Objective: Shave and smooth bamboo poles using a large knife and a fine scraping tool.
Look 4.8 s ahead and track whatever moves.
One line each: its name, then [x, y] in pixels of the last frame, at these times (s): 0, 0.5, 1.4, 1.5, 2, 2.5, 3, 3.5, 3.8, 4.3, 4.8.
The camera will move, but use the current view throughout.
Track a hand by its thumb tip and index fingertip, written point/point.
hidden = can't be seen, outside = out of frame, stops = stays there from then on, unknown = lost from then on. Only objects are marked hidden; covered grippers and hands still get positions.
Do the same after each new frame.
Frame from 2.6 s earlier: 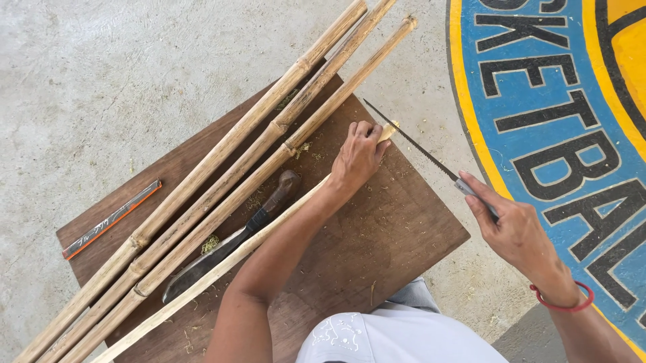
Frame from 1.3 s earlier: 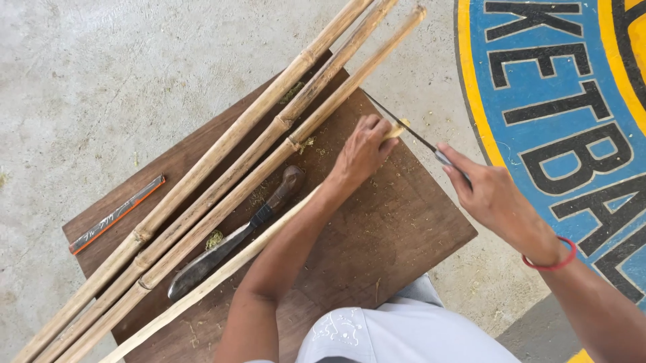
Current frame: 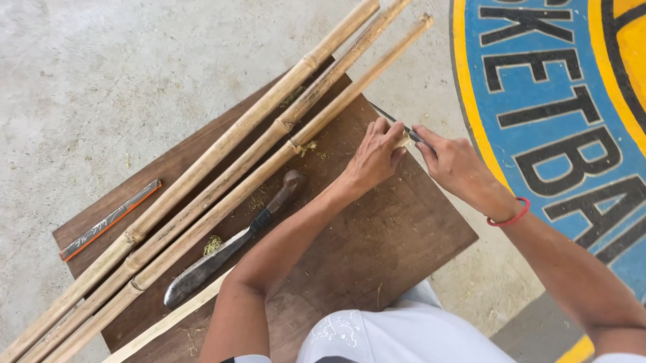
narrow serrated hand saw: [407, 130] [477, 170] [453, 163] [426, 152] [435, 158] [407, 128] [422, 127] [449, 159] [457, 167] [412, 135] [402, 126]
pale split bamboo strip: [230, 274] [224, 285] [241, 266] [241, 272] [236, 279] [234, 272] [232, 275] [234, 274] [235, 274] [228, 282] [230, 278]
left hand: [401, 147]/[399, 134] [398, 144]/[390, 136] [401, 152]/[397, 144] [401, 151]/[398, 143] [397, 152]/[390, 144] [402, 148]/[398, 137] [400, 149]/[395, 139] [402, 150]/[395, 140] [402, 151]/[396, 141] [397, 147]/[391, 137] [398, 145]/[394, 135]
right hand: [422, 145]/[418, 127] [514, 211]/[509, 179] [477, 195]/[470, 167] [453, 182]/[445, 158] [465, 182]/[459, 160] [422, 137]/[417, 119] [449, 147]/[446, 130] [485, 195]/[478, 168] [488, 208]/[486, 178] [431, 154]/[427, 139] [420, 141]/[416, 127]

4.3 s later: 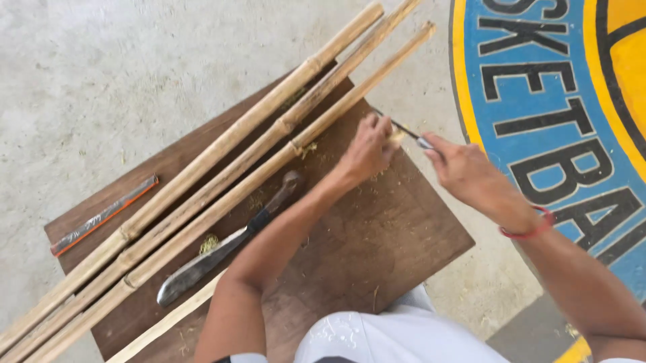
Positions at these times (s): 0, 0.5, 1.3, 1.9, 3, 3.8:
narrow serrated hand saw: [410, 133] [400, 124] [410, 139] [403, 129] [440, 168] [407, 133]
pale split bamboo strip: [220, 277] [221, 273] [233, 273] [227, 277] [223, 275] [213, 291]
right hand: [429, 153]/[425, 138] [418, 140]/[414, 126] [423, 146]/[420, 132] [413, 133]/[414, 123] [471, 208]/[467, 182] [423, 150]/[420, 133]

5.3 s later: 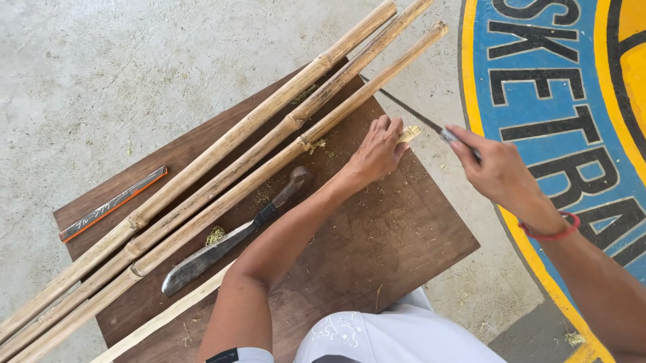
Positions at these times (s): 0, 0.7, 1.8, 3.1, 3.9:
narrow serrated hand saw: [424, 120] [414, 133] [442, 160] [411, 135] [440, 149]
right hand: [450, 148]/[446, 132] [431, 153]/[428, 135] [465, 195]/[462, 169] [430, 152]/[428, 138] [450, 163]/[449, 150]

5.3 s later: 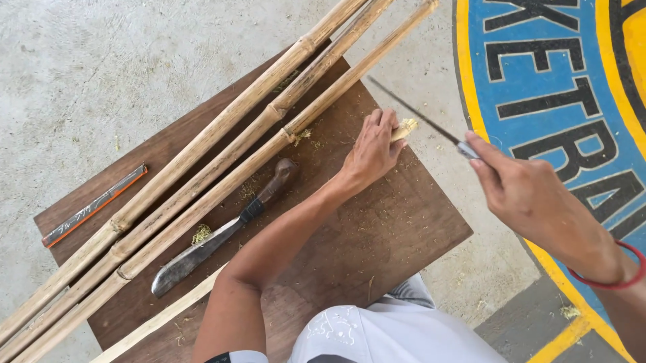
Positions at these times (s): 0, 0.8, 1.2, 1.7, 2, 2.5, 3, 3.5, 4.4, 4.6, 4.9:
narrow serrated hand saw: [436, 127] [439, 142] [442, 153] [411, 126] [406, 119] [412, 116] [417, 87] [448, 147] [411, 116] [430, 132] [417, 123]
pale split bamboo strip: [220, 272] [218, 266] [221, 259] [232, 250] [220, 258] [224, 252] [231, 249] [227, 252] [237, 241] [236, 245] [241, 239]
right hand: [468, 165]/[464, 141] [473, 175]/[469, 152] [469, 188]/[467, 162] [433, 151]/[432, 135] [433, 160]/[433, 135] [423, 113]/[429, 126] [434, 92]/[452, 104] [479, 182]/[475, 156] [436, 145]/[432, 131] [451, 174]/[446, 142] [444, 148]/[439, 134]

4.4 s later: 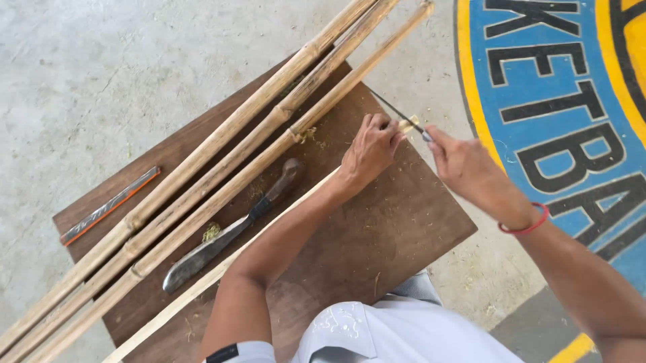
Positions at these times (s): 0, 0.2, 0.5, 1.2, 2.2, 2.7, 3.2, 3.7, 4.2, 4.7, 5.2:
narrow serrated hand saw: [411, 122] [430, 137] [417, 129] [417, 128] [454, 152] [445, 167] [453, 146] [423, 138] [407, 131] [424, 135] [445, 139]
pale split bamboo strip: [244, 248] [244, 253] [248, 246] [245, 257] [208, 291] [208, 294] [213, 289] [221, 278] [223, 277] [215, 287] [211, 280]
right hand: [436, 149]/[432, 136] [451, 177]/[446, 146] [444, 152]/[439, 139] [426, 124]/[443, 137] [488, 187]/[486, 161] [474, 188]/[469, 163] [480, 157]/[478, 145] [441, 154]/[438, 141] [420, 138]/[424, 137] [422, 128]/[428, 127] [476, 173]/[473, 155]

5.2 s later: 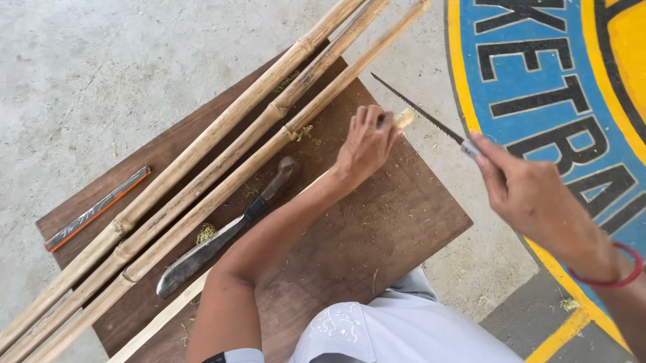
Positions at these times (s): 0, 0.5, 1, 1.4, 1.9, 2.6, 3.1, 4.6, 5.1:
narrow serrated hand saw: [445, 129] [455, 152] [421, 124] [408, 120] [447, 144] [449, 147] [449, 159] [467, 155] [456, 160]
pale split bamboo strip: [206, 276] [208, 273] [213, 270] [218, 262] [247, 240] [244, 239] [252, 240] [247, 241] [244, 241]
left hand: [398, 130]/[389, 114] [400, 131]/[388, 114] [399, 129]/[389, 119] [399, 127]/[390, 118] [397, 126]/[388, 119] [386, 128]/[384, 121] [394, 133]/[388, 127] [392, 133]/[381, 127] [392, 133]/[382, 129]
right hand: [476, 162]/[472, 145] [488, 191]/[487, 163] [462, 170]/[456, 143] [447, 164]/[442, 140] [483, 181]/[476, 155] [484, 187]/[478, 161] [485, 201]/[479, 175] [512, 191]/[500, 169] [489, 199]/[485, 173]

